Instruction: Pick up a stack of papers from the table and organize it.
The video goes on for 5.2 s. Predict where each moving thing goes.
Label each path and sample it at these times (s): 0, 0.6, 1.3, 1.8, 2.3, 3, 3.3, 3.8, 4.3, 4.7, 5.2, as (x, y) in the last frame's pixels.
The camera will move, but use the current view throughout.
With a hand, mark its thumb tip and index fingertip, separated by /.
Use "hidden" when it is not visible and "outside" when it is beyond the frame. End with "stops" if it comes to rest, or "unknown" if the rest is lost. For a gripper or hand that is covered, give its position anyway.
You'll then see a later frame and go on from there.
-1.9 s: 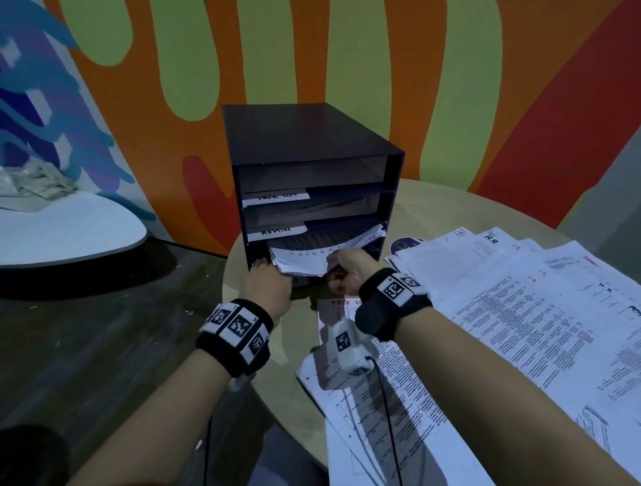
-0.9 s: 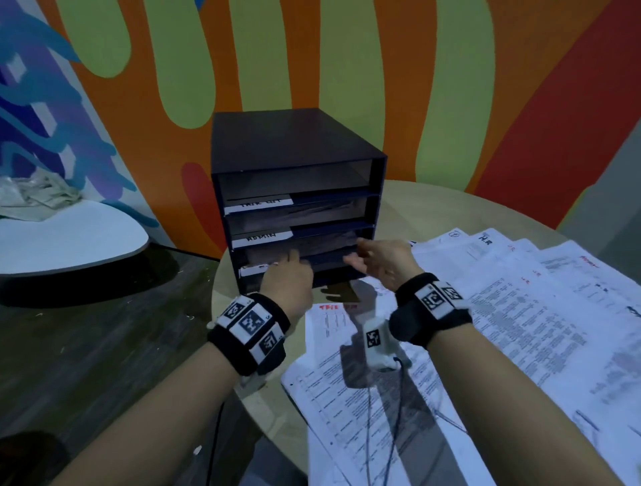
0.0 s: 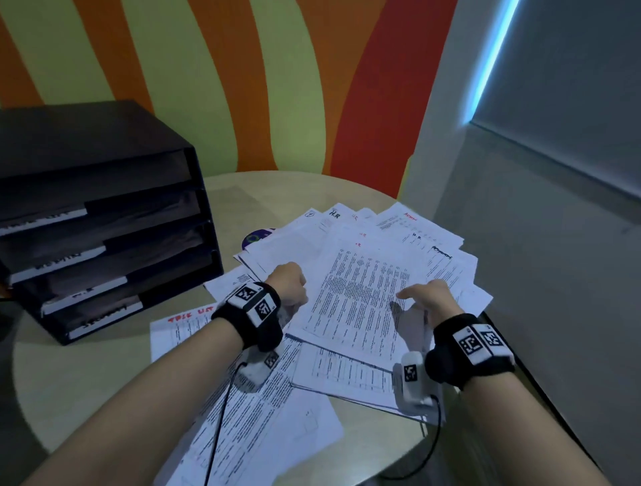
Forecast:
stack of printed HR papers: (359, 296) (339, 339) (383, 321) (400, 321) (372, 327) (414, 306) (413, 308) (409, 306) (400, 305) (394, 299) (391, 302)
printed sheet with red HR mark: hidden hidden hidden hidden hidden (321, 330) (322, 332) (309, 322) (264, 207) (325, 272) (387, 297)
left hand: (301, 299)/(299, 289) (301, 297)/(289, 265) (295, 265)/(282, 242) (284, 270)/(290, 260) (315, 253)/(325, 264) (295, 271)/(282, 246) (285, 275)/(288, 254) (281, 245)/(283, 243) (232, 205)/(225, 198) (290, 239)/(292, 236) (299, 259)/(289, 247)
right hand: (398, 299)/(428, 293) (398, 322)/(410, 316) (432, 301)/(431, 296) (443, 293)/(443, 288) (414, 285)/(411, 281) (460, 297)/(454, 283) (460, 298)/(457, 285) (455, 299)/(452, 284) (453, 303)/(447, 295) (421, 273)/(414, 270) (442, 297)/(439, 288)

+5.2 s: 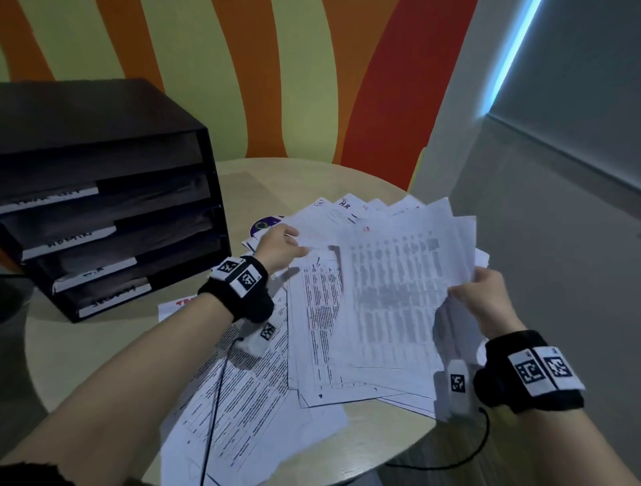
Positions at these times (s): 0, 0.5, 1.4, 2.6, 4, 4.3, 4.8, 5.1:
stack of printed HR papers: (401, 296) (420, 299) (376, 267) (436, 289) (433, 303) (431, 302) (369, 306) (394, 181)
printed sheet with red HR mark: (396, 291) (420, 291) hidden hidden hidden hidden hidden hidden
printed table sheets with black HR mark: hidden hidden hidden (331, 309) (312, 258) (311, 211) (369, 306) (393, 192)
left hand: (309, 248)/(299, 236) (292, 264)/(296, 248) (331, 189)/(348, 203) (304, 275)/(289, 255) (274, 223)/(275, 215) (256, 179)/(259, 173) (323, 250)/(314, 240) (314, 156)/(311, 152)
right hand: (453, 293)/(450, 284) (474, 298)/(472, 284) (424, 260)/(420, 253) (484, 300)/(481, 289) (483, 315)/(477, 304) (475, 311)/(469, 301) (404, 286)/(405, 267) (437, 213)/(452, 184)

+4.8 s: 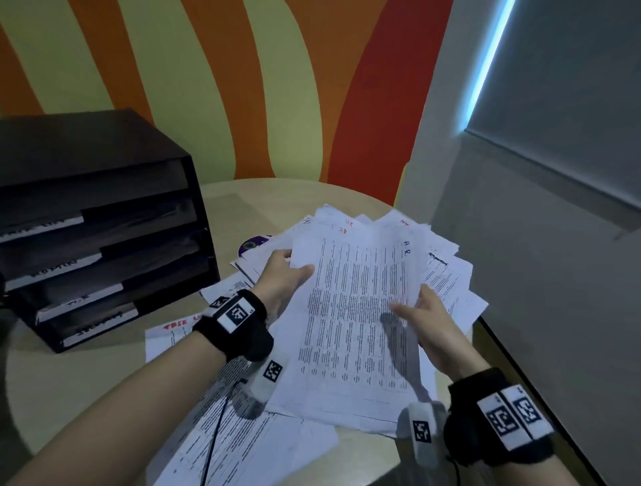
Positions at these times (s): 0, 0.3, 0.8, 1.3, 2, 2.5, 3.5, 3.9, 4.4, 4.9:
stack of printed HR papers: (356, 321) (370, 199) (380, 261) (441, 318) (442, 319) (451, 272) (398, 335) (386, 334) (371, 311) (394, 318)
printed table sheets with black HR mark: (356, 321) (370, 209) (380, 261) (441, 318) (442, 319) (451, 272) (398, 335) (386, 334) hidden hidden
lined HR form: hidden hidden hidden (335, 239) (317, 318) (294, 311) (288, 319) (280, 208) (355, 316) (389, 323)
left hand: (308, 267)/(300, 257) (293, 178)/(291, 174) (309, 250)/(297, 233) (313, 310)/(303, 286) (342, 294)/(320, 305) (289, 266)/(279, 232) (292, 262)/(286, 255) (248, 180)/(254, 184) (315, 254)/(324, 250) (329, 255)/(309, 249)
right hand: (388, 299)/(389, 281) (413, 227)/(425, 199) (427, 271)/(424, 263) (487, 328)/(487, 319) (487, 326)/(483, 315) (488, 294)/(486, 279) (448, 332)/(437, 319) (437, 329)/(435, 321) (439, 300)/(431, 293) (441, 321)/(438, 304)

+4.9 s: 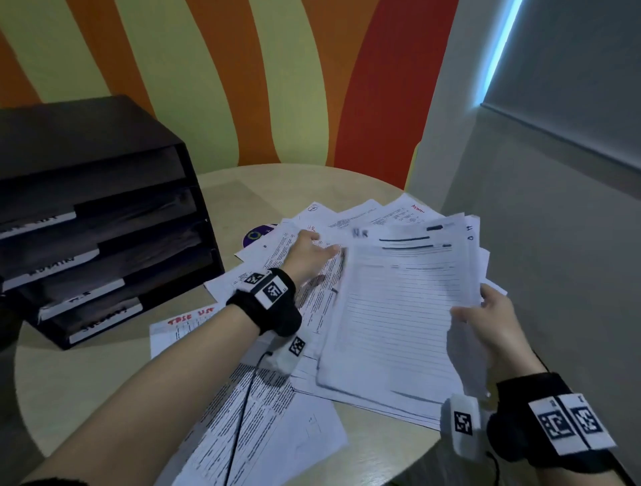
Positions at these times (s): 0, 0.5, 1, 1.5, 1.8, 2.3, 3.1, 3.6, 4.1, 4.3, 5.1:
stack of printed HR papers: (406, 311) (421, 310) (417, 311) (420, 309) (400, 297) (388, 324) (388, 327) (389, 325) (415, 317) (394, 286) (399, 235)
lined HR form: (401, 316) (416, 311) (415, 311) (418, 309) hidden hidden hidden hidden hidden hidden hidden
printed sheet with red HR mark: (319, 296) (310, 282) (311, 283) (312, 202) (390, 303) (381, 332) (380, 333) (381, 330) hidden hidden hidden
printed sheet with red HR mark: hidden hidden hidden hidden hidden (311, 283) (302, 283) (301, 264) (350, 233) (389, 291) (395, 245)
left hand: (336, 245)/(316, 239) (283, 271)/(265, 252) (287, 262)/(284, 259) (261, 196)/(268, 195) (340, 262)/(332, 250) (307, 278)/(266, 246) (277, 255)/(267, 252) (262, 241)/(266, 245) (305, 220)/(305, 220) (337, 261)/(328, 252) (333, 227)/(328, 221)
right hand: (457, 314)/(453, 296) (475, 318)/(471, 300) (473, 319)/(470, 303) (471, 317)/(461, 299) (465, 283)/(454, 274) (445, 323)/(440, 304) (444, 324)/(440, 305) (447, 324)/(442, 306) (452, 297)/(444, 276) (462, 256)/(435, 260) (430, 261)/(428, 246)

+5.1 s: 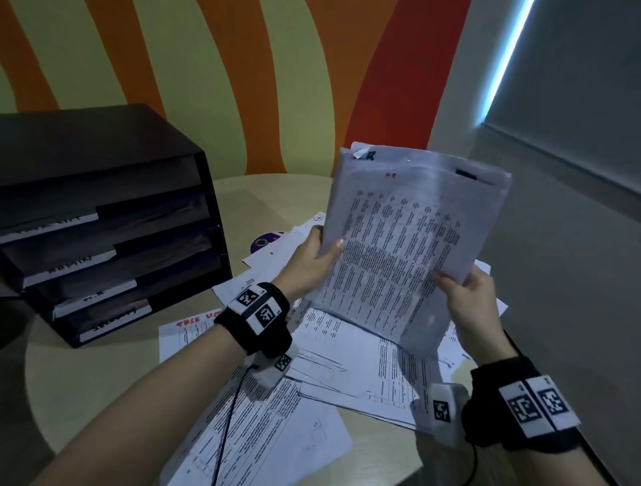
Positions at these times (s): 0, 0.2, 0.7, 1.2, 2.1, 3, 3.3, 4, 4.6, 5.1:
stack of printed HR papers: (406, 246) (425, 267) (413, 323) (410, 329) (401, 320) (397, 325) (420, 329) (388, 214) (341, 251) (300, 229)
printed sheet with red HR mark: (401, 256) (425, 272) (413, 323) (409, 329) hidden hidden hidden hidden hidden hidden
printed table sheets with red HR mark: hidden (309, 280) (314, 294) (301, 173) (398, 315) (394, 320) hidden hidden hidden hidden
printed sheets with black HR mark: hidden hidden hidden hidden (317, 297) (286, 185) (342, 237) (383, 225) hidden hidden
left hand: (342, 236)/(337, 231) (306, 258)/(279, 238) (284, 276)/(275, 272) (251, 186)/(235, 171) (331, 283)/(303, 257) (239, 182)/(242, 183) (293, 217)/(297, 210) (315, 197)/(314, 188) (304, 198)/(313, 193) (213, 198)/(157, 156)
right hand: (435, 271)/(433, 258) (466, 281)/(468, 270) (457, 334)/(456, 328) (460, 335)/(456, 320) (451, 335)/(448, 315) (449, 337)/(449, 316) (451, 326)/(447, 312) (435, 237)/(442, 203) (398, 206)/(450, 112) (377, 218)/(375, 222)

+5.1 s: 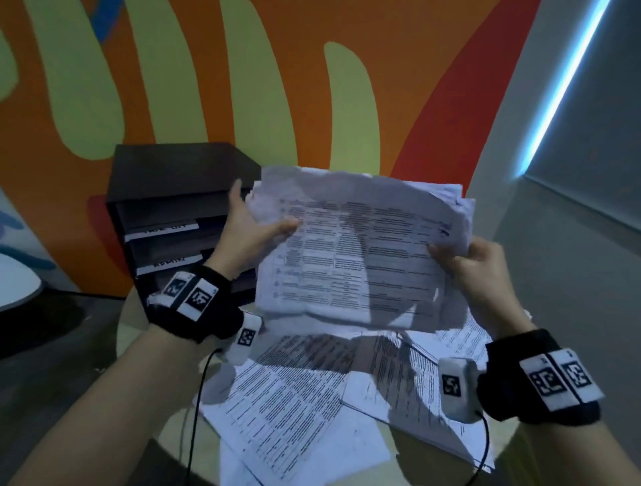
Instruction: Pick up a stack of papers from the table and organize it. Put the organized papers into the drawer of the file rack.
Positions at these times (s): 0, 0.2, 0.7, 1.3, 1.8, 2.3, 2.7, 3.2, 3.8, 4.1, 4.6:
stack of printed HR papers: (361, 251) (335, 250) (311, 285) (310, 288) (299, 333) (280, 296) (254, 292) (224, 279) hidden hidden hidden
left hand: (294, 219)/(253, 184) (269, 232)/(266, 218) (263, 270)/(259, 246) (245, 295)/(243, 277) (188, 312)/(178, 281) (178, 322)/(174, 307) (182, 328)/(176, 327) (185, 333)/(177, 323) (185, 331)/(181, 291) (216, 317)/(213, 279) (233, 299)/(213, 277)
right hand: (427, 247)/(426, 251) (400, 263)/(395, 259) (367, 280)/(369, 260) (361, 291)/(359, 289) (353, 336)/(346, 328) (324, 329)/(320, 317) (281, 319)/(282, 316) (232, 289)/(233, 285) (220, 281)/(227, 270) (230, 281)/(231, 279) (290, 272)/(283, 270)

